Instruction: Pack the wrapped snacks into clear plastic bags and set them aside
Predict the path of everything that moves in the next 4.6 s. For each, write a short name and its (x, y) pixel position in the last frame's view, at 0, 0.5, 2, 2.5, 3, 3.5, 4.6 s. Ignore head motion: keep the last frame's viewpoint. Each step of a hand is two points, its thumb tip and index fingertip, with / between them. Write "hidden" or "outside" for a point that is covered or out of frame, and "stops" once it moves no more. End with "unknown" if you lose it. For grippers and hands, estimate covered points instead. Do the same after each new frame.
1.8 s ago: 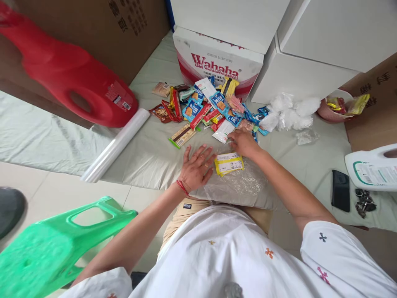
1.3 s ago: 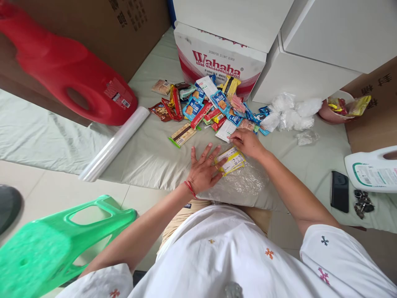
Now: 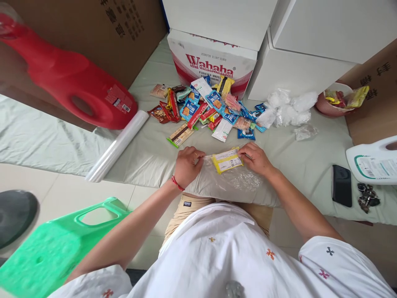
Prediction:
clear plastic wrap sheet: (233, 172) (234, 172) (233, 174) (233, 171) (234, 171) (231, 157) (226, 157)
left hand: (201, 157)/(205, 157) (198, 167)/(201, 162) (220, 166)/(227, 159) (221, 174)/(228, 166) (220, 173)/(227, 167) (218, 169)/(225, 165) (230, 164)/(236, 154)
right hand: (240, 154)/(237, 156) (242, 160)/(237, 162) (239, 167)/(232, 163) (244, 179)/(239, 172) (248, 182)/(243, 182) (233, 148)/(232, 149) (233, 149)/(233, 151)

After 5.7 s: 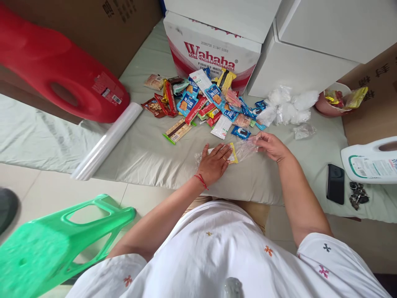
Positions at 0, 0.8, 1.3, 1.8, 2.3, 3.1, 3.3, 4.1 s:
yellow and white snack packet: (228, 153) (222, 154) (220, 154) (218, 156) (218, 155) (222, 154) stops
clear plastic wrap sheet: (238, 151) (223, 152) (216, 155) (213, 158) (212, 160) (221, 155) stops
left hand: (228, 161)/(233, 150) (222, 164)/(228, 151) (201, 163)/(200, 155) (204, 163)/(198, 166) (207, 162)/(200, 165) (218, 158)/(221, 155) (220, 156)/(222, 149) (220, 150)/(221, 151)
right hand: (250, 141)/(252, 142) (222, 149)/(221, 149) (211, 168)/(212, 154) (218, 172)/(212, 160) (220, 171)/(212, 161) (225, 168)/(215, 161) (225, 169)/(216, 162) (226, 161)/(219, 157)

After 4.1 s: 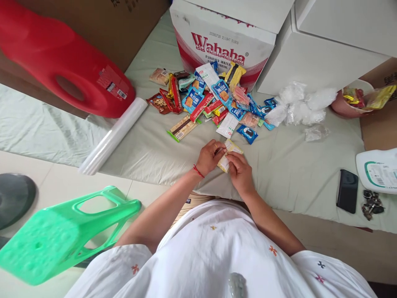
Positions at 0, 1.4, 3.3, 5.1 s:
yellow and white snack packet: (229, 155) (232, 156) (365, 92) (365, 92)
clear plastic wrap sheet: (229, 155) (232, 156) (371, 88) (371, 88)
left hand: (226, 150)/(226, 151) (234, 159)/(229, 150) (196, 167)/(198, 169) unknown
right hand: (232, 162)/(225, 157) (237, 159)/(235, 151) (324, 111)/(319, 113) (286, 168)/(285, 172)

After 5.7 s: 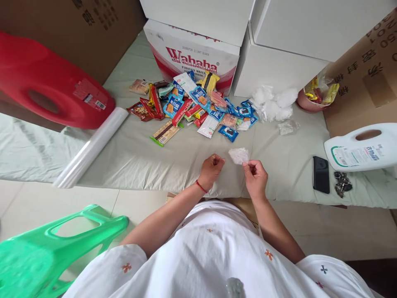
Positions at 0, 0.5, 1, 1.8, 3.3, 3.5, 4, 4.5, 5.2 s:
clear plastic wrap sheet: (239, 156) (229, 162) (238, 168) (235, 154) (224, 172) (223, 170) (235, 163) (237, 164) (233, 152)
left hand: (228, 159)/(222, 165) (232, 161)/(227, 166) (220, 165)/(215, 169) (225, 156)/(219, 164) (213, 154)/(209, 167) (212, 155)/(209, 166) (235, 167)/(229, 169) (232, 159)/(228, 164) (231, 160)/(232, 167)
right hand: (245, 163)/(246, 167) (235, 172)/(234, 167) (251, 159)/(252, 162) (249, 164)/(248, 168) (247, 155)/(237, 156) (237, 156)/(238, 160) (246, 155)/(243, 156) (247, 157)/(247, 159) (245, 165)/(239, 168)

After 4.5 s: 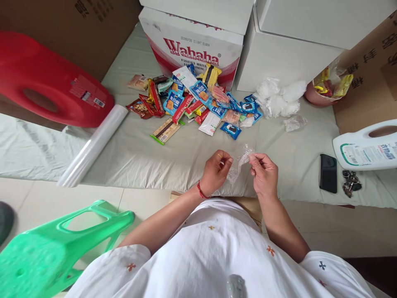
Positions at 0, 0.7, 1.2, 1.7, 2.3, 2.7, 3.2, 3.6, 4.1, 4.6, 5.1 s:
clear plastic wrap sheet: (239, 164) (236, 151) (237, 154) (227, 156) (226, 166) (219, 162) (217, 161) (223, 166) (225, 166) (220, 171) (217, 176)
left hand: (235, 159)/(230, 163) (233, 160)/(235, 167) (224, 152)/(226, 164) (197, 141)/(203, 155) (207, 151)/(212, 161) (204, 158)/(191, 139) (200, 145)/(199, 153) (189, 142)/(189, 150) (194, 150)/(193, 158) (181, 175)/(184, 181) (213, 149)/(209, 145)
right hand: (250, 156)/(250, 159) (248, 166)/(242, 168) (231, 164)/(233, 168) (260, 171)/(260, 175) (233, 154)/(240, 143) (231, 152)/(230, 152) (234, 152)/(236, 150) (254, 162)/(257, 163) (245, 151)/(253, 131) (235, 145)/(237, 144) (228, 153)/(230, 152)

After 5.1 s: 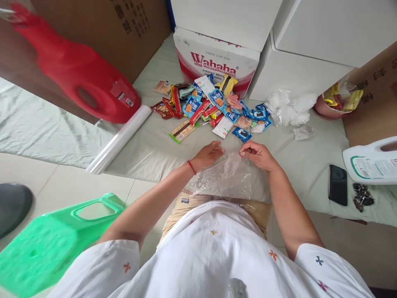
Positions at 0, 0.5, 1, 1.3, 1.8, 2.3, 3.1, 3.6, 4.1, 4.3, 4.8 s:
clear plastic wrap sheet: (227, 175) (229, 169) (223, 165) (229, 167) stops
blue biscuit packet: (264, 123) (264, 123) (264, 123) (264, 123) (264, 123) (263, 120) (270, 146) (277, 150) (224, 160) stops
light blue snack packet: (231, 115) (231, 115) (231, 115) (231, 115) (231, 115) (231, 115) (231, 115) (231, 115) (231, 115) (229, 113) (230, 144)
left hand: (225, 150)/(221, 146) (213, 142)/(210, 149) (195, 133)/(194, 135) (223, 146)/(224, 142) (214, 147)/(215, 137) stops
right hand: (240, 154)/(242, 153) (249, 148)/(251, 148) unknown

